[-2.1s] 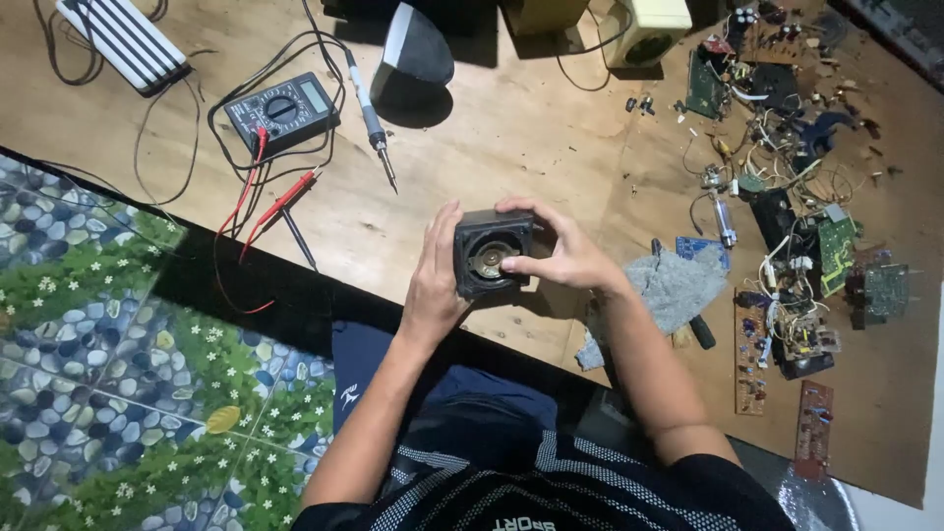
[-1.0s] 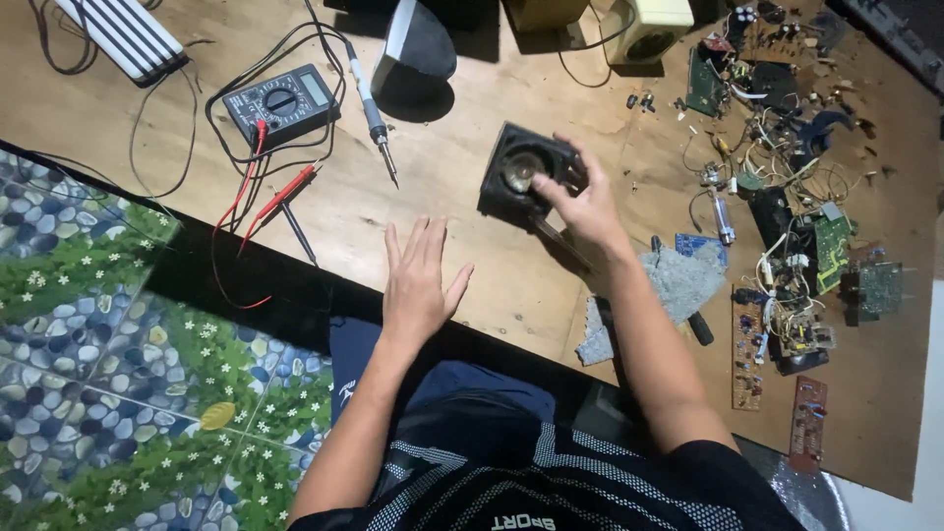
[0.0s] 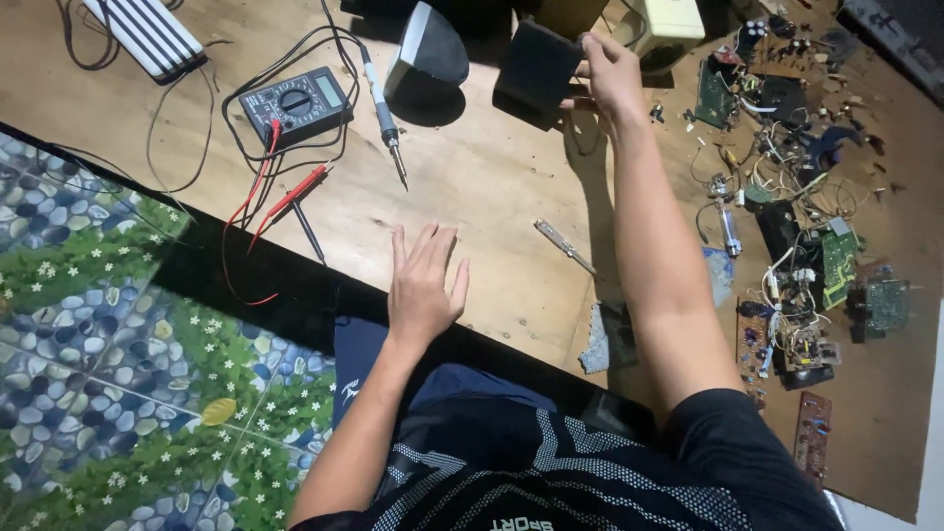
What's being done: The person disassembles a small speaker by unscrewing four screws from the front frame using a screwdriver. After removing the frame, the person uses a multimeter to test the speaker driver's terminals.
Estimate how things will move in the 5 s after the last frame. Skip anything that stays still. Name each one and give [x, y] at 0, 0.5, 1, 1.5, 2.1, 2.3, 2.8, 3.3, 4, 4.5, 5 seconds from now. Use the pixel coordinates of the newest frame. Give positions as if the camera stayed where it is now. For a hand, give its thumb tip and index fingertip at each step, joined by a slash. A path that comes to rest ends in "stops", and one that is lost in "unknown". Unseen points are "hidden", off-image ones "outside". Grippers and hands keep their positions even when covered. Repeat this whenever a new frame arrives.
black cube speaker: [538, 68] [525, 61] [520, 42] [544, 55] [544, 55] [544, 55] [544, 55] [544, 55] [544, 55] hidden hidden
silver speaker with orange cone: [428, 55] [428, 55] [428, 55] [428, 55] [437, 72] [467, 116] [509, 271] [509, 274] [514, 276] [515, 268] [514, 268]
clear-handled screwdriver: [565, 246] [565, 246] [565, 246] [565, 246] [565, 246] [565, 246] [565, 246] [565, 246] [605, 233] [606, 210] [598, 206]
left hand: [462, 262]/[452, 229] [461, 264]/[452, 232] [461, 267]/[452, 235] [463, 267]/[457, 237] [464, 273]/[462, 248] [471, 275]/[436, 225] [513, 325]/[468, 206] [509, 306]/[483, 239] [514, 306]/[491, 235] [522, 310]/[482, 223] [527, 316]/[484, 224]
right hand: [588, 38]/[583, 31] [534, 89]/[554, 48] [528, 80]/[546, 36] [480, 85]/[510, 25] [437, 106]/[441, 27] [463, 160]/[491, 80] [526, 318]/[551, 244] [560, 300]/[560, 230] [608, 226]/[630, 204] [606, 200]/[630, 172] [591, 196]/[618, 171]

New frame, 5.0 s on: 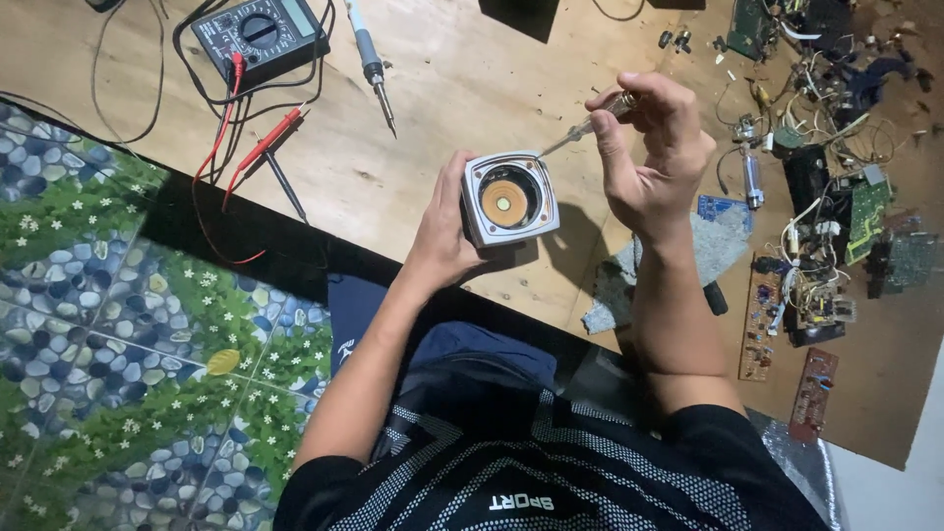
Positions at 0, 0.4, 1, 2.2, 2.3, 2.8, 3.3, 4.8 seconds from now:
clear-handled screwdriver: [587, 125] [585, 129] [587, 127] [558, 131] [552, 134] [553, 130] [556, 127] [538, 159]
right hand: [592, 113]/[625, 80] [588, 115]/[620, 82] [592, 111]/[629, 82] [552, 109]/[569, 76] [549, 118]/[563, 88] [568, 111]/[563, 56] [584, 100]/[570, 55] [577, 139]/[581, 123]

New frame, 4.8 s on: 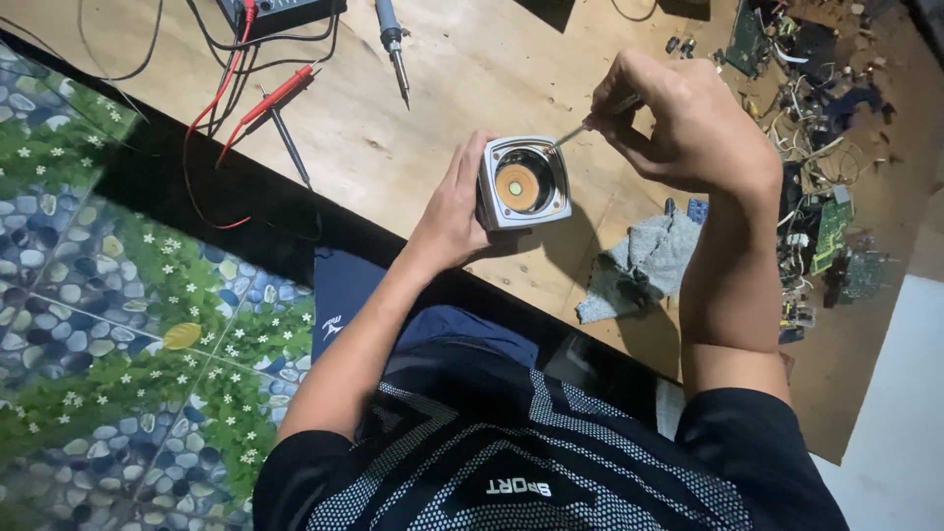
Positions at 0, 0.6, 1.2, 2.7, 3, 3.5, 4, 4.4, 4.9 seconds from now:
right hand: [598, 119]/[608, 102] [629, 60]/[657, 107] [605, 47]/[591, 79] [599, 111]/[613, 91] [595, 101]/[622, 82] [616, 129]/[609, 93] [599, 105]/[626, 71] [603, 109]/[624, 80] [596, 133]/[615, 86]

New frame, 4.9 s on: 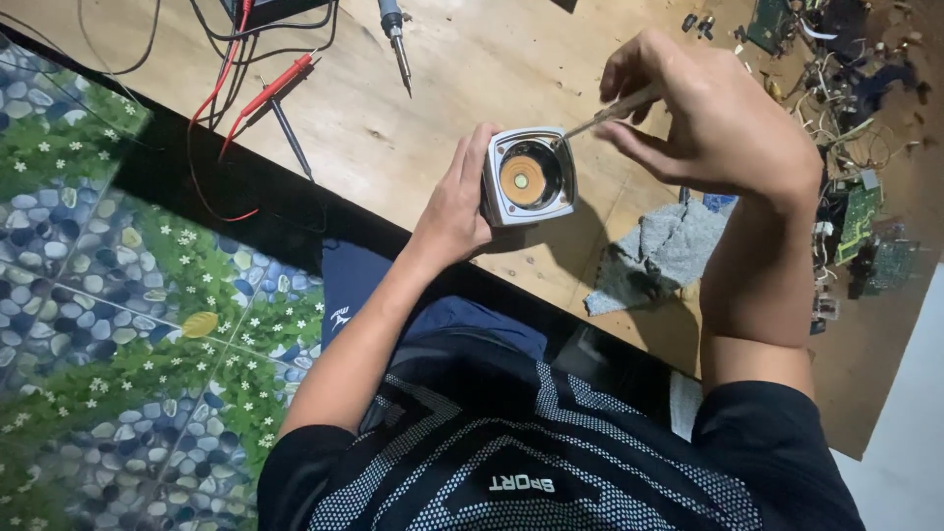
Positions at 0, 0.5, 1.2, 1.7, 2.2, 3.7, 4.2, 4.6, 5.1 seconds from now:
clear-handled screwdriver: [612, 111] [608, 108] [615, 111] [622, 102] [570, 134] [581, 146] stops
right hand: [601, 126]/[620, 78] [590, 113]/[608, 81] [612, 121]/[622, 79] [650, 44]/[660, 37] [550, 145]/[556, 131] [553, 151]/[550, 142] [551, 145]/[548, 138] [556, 155]/[541, 135] [555, 147]/[552, 143]

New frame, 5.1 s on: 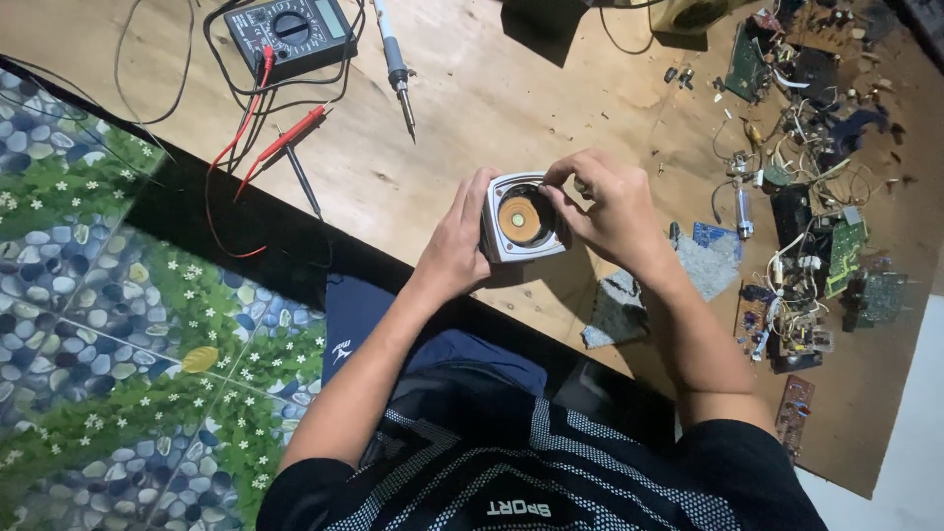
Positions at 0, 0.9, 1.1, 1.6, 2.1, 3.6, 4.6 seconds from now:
clear-handled screwdriver: [581, 186] [580, 186] [581, 185] [585, 187] [588, 189] [650, 157] [634, 217]
small dark screw: [543, 183] [545, 185] [545, 185] [549, 186] [553, 185] [623, 154] [623, 130]
right hand: [554, 185]/[551, 182] [551, 189]/[545, 180] [554, 191]/[545, 181] [553, 189]/[551, 186] [561, 189]/[554, 183] [637, 155]/[643, 142] [636, 201]/[643, 199]

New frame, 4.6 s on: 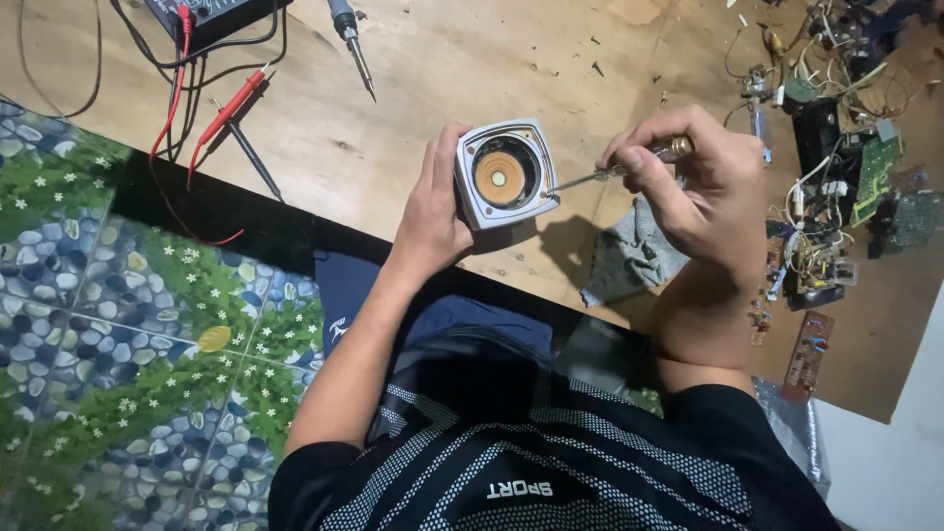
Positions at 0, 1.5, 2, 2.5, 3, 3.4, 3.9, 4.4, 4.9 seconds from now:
left hand: [500, 214]/[466, 124] [501, 214]/[462, 124] [501, 212]/[472, 125] [499, 210]/[465, 119] [504, 203]/[458, 117] [507, 211]/[474, 131] [515, 207]/[459, 119] [498, 215]/[463, 137] [508, 219]/[462, 145]
right hand: [622, 149]/[630, 145] [611, 158]/[621, 148] [601, 169]/[629, 161] [599, 183]/[621, 165] [601, 146]/[632, 152] [595, 163]/[628, 162] [626, 197]/[629, 183] [615, 145]/[652, 151] [616, 163]/[656, 149]

